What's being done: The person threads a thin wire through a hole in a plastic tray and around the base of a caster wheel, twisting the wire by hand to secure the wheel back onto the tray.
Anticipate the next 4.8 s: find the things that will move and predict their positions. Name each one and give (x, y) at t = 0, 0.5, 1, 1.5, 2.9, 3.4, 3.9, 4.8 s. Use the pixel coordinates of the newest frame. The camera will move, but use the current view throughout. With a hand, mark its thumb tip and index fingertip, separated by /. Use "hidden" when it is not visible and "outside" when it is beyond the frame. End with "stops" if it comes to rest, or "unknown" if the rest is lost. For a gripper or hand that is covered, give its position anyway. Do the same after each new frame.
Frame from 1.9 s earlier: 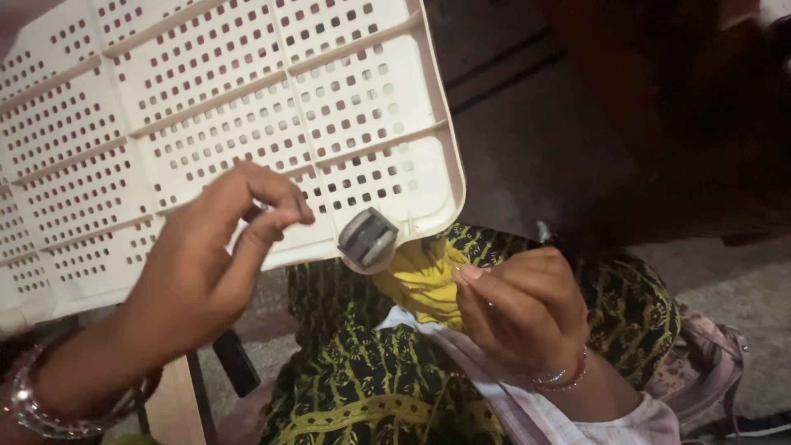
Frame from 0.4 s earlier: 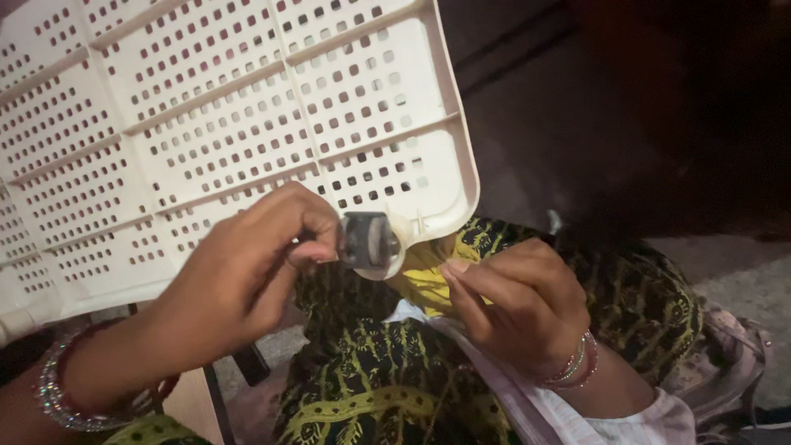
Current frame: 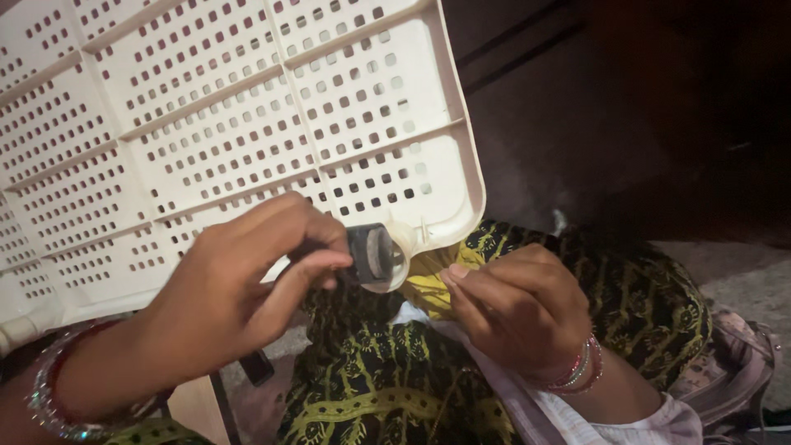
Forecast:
black and gray caster wheel: (371, 252) (366, 247) (370, 255) (375, 259) (394, 283) (399, 285) (392, 277) (390, 254)
left hand: (338, 268)/(337, 255) (342, 285)/(340, 230) (341, 286)/(357, 231) (344, 279)/(354, 235) (369, 303)/(381, 290) (346, 283)/(363, 289) (330, 267)/(337, 262) (319, 254)/(342, 268)
right hand: (447, 278)/(469, 277) (407, 285)/(416, 273) (370, 236)/(381, 221) (378, 244)/(388, 244) (450, 270)/(442, 271) (469, 255)/(467, 242) (437, 337)/(434, 334) (458, 262)/(454, 245)

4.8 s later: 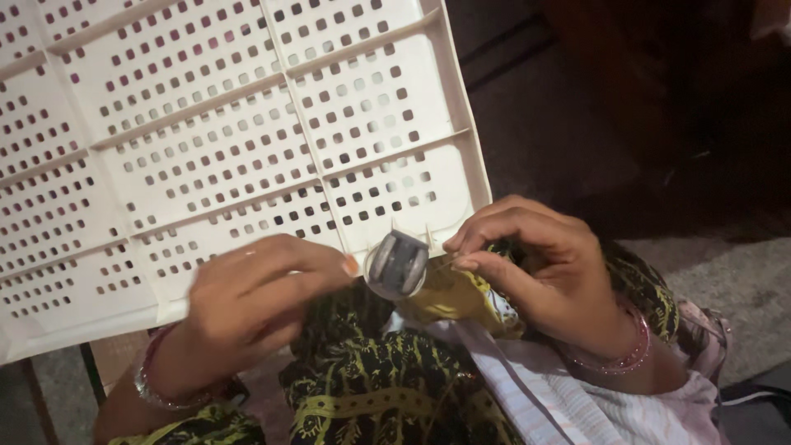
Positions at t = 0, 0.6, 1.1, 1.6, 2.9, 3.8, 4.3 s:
white perforated plastic tray cart: (192, 114) (192, 114) (192, 114) (192, 114) (192, 114) (192, 114) (224, 105)
black and gray caster wheel: (397, 263) (398, 267) (401, 268) (401, 270) (408, 262) (402, 261) (464, 221)
thin metal wire: (440, 256) hidden hidden hidden hidden (506, 200) (547, 120)
left hand: (322, 269)/(350, 281) (372, 298)/(372, 278) (376, 294)/(371, 266) (376, 291)/(371, 268) (373, 292)/(400, 270) (276, 331)/(293, 336) (282, 272)/(271, 252)
right hand: (468, 266)/(463, 250) (425, 246)/(425, 234) (409, 254)/(409, 250) (402, 262)/(397, 249) (428, 260)/(417, 258) (525, 188)/(525, 185) (571, 115)/(570, 114)

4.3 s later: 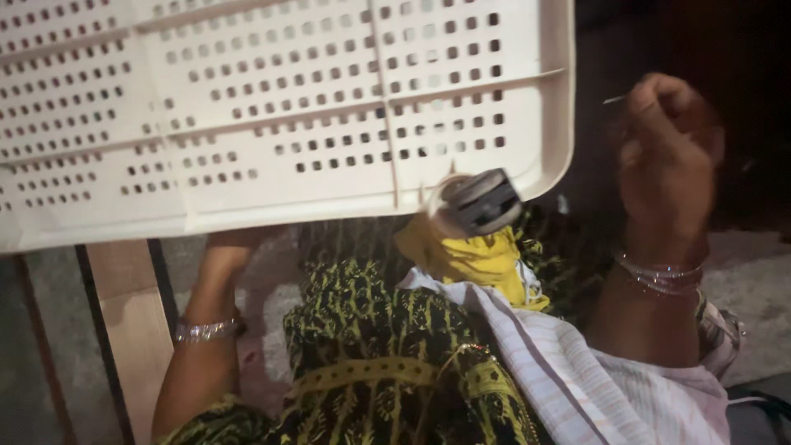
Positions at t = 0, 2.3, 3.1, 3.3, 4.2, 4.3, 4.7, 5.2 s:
white perforated plastic tray cart: (247, 37) (238, 17) outside stops
black and gray caster wheel: (480, 204) (396, 124) (484, 185) (487, 194) (477, 192) (474, 188) (472, 185) (460, 192)
thin metal wire: (614, 99) hidden (579, 158) (574, 151) (568, 139) (574, 135) (539, 156) (486, 175)
left hand: (285, 228)/(275, 205) (433, 166)/(427, 147) (441, 189)/(484, 156) (472, 179)/(529, 157) (466, 174)/(533, 171) (472, 165)/(522, 172) (489, 144)/(511, 167) (480, 143)/(501, 172)

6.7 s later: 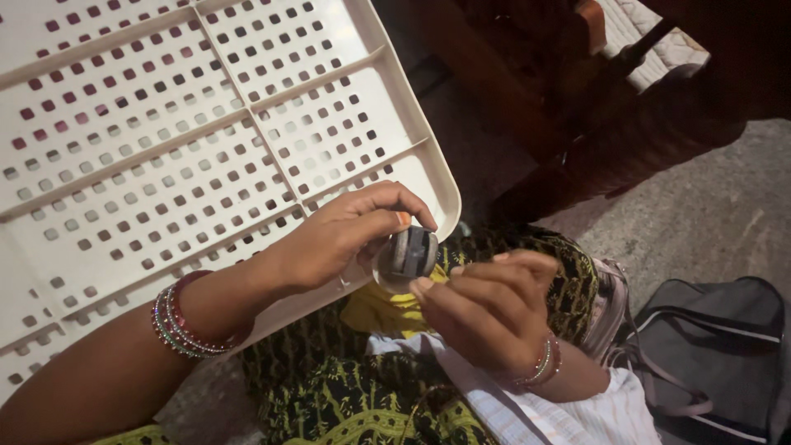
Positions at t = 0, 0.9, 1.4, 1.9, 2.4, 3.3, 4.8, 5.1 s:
black and gray caster wheel: (412, 252) (414, 253) (413, 250) (416, 255) (435, 256) (444, 263) (421, 261) (425, 254)
left hand: (401, 219)/(426, 227) (395, 221)/(422, 228) (394, 222)/(419, 221) (399, 256)/(413, 232) (419, 301)/(437, 251) (362, 244)/(366, 249) (399, 279)/(394, 274) (402, 276)/(395, 271)
right hand: (412, 294)/(426, 284) (406, 308)/(422, 284) (406, 299)/(426, 282) (425, 295)/(445, 279) (437, 279)/(460, 278) (505, 254)/(515, 252) (455, 254)/(435, 258) (465, 245)/(461, 235)

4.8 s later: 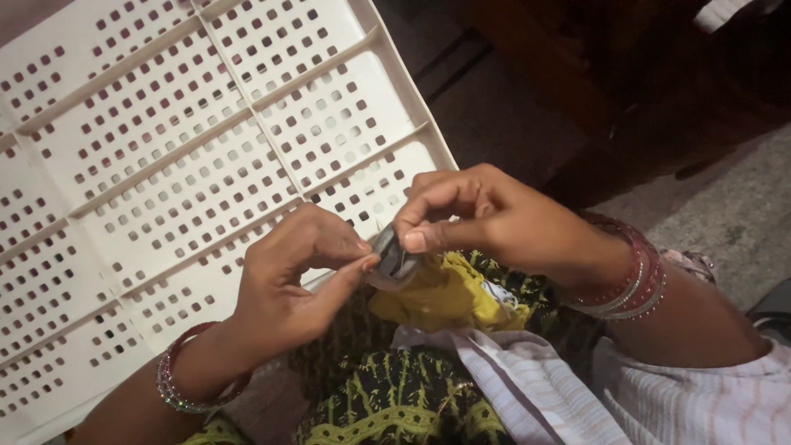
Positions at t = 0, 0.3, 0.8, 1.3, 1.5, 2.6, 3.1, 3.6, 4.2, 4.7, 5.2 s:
thin metal wire: hidden hidden hidden hidden hidden hidden (395, 246) (442, 234) (507, 216) (500, 220) (505, 213)
left hand: (368, 270)/(359, 265) (373, 267)/(362, 262) (368, 267)/(355, 258) (363, 268)/(350, 261) (366, 269)/(352, 265) (367, 272)/(355, 267) (368, 276)/(356, 266) (368, 273)/(383, 232) (350, 282)/(360, 249) (349, 256)/(358, 241) (296, 259)/(312, 259)
right hand: (412, 245)/(399, 249) (428, 236)/(427, 225) (400, 222)/(398, 208) (395, 237)/(394, 225) (391, 243)/(393, 231) (387, 243)/(387, 230) (409, 251)/(396, 249) (439, 231)/(436, 213) (524, 218)/(524, 206) (517, 224)/(516, 213) (525, 202)/(531, 195)

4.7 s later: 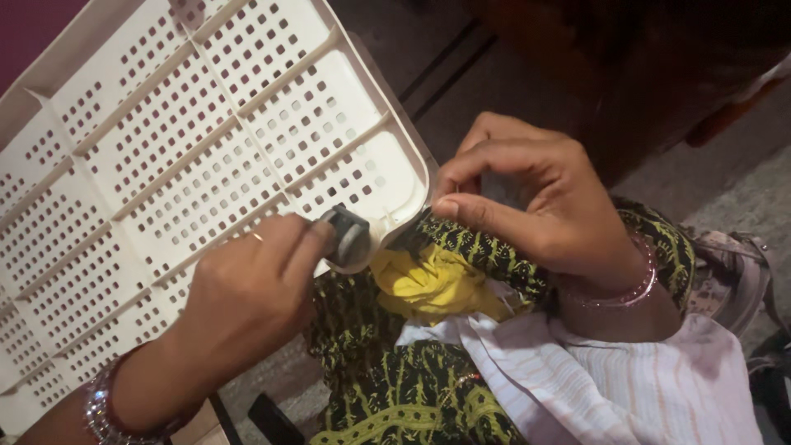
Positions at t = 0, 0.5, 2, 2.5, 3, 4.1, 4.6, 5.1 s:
white perforated plastic tray cart: (173, 167) (173, 167) (195, 212) (153, 171) stops
black and gray caster wheel: (342, 236) (336, 236) (306, 220) (307, 231) (305, 238) (318, 249) (316, 245) (313, 240)
thin metal wire: (424, 213) (434, 205) hidden (359, 207) (339, 209) (344, 210) hidden hidden
left hand: (311, 252)/(318, 238) (235, 256)/(247, 256) (336, 251)/(323, 239) (334, 372)/(343, 339) (282, 258)/(296, 204) (310, 224)/(323, 225) (302, 222)/(323, 216) (299, 221)/(320, 214)
right hand: (441, 216)/(441, 205) (455, 193)/(457, 186) (449, 118)/(459, 111) (379, 202)/(379, 192) (360, 214)/(355, 204) (362, 210)/(361, 196) (331, 242)/(320, 223) (323, 271)/(306, 251)

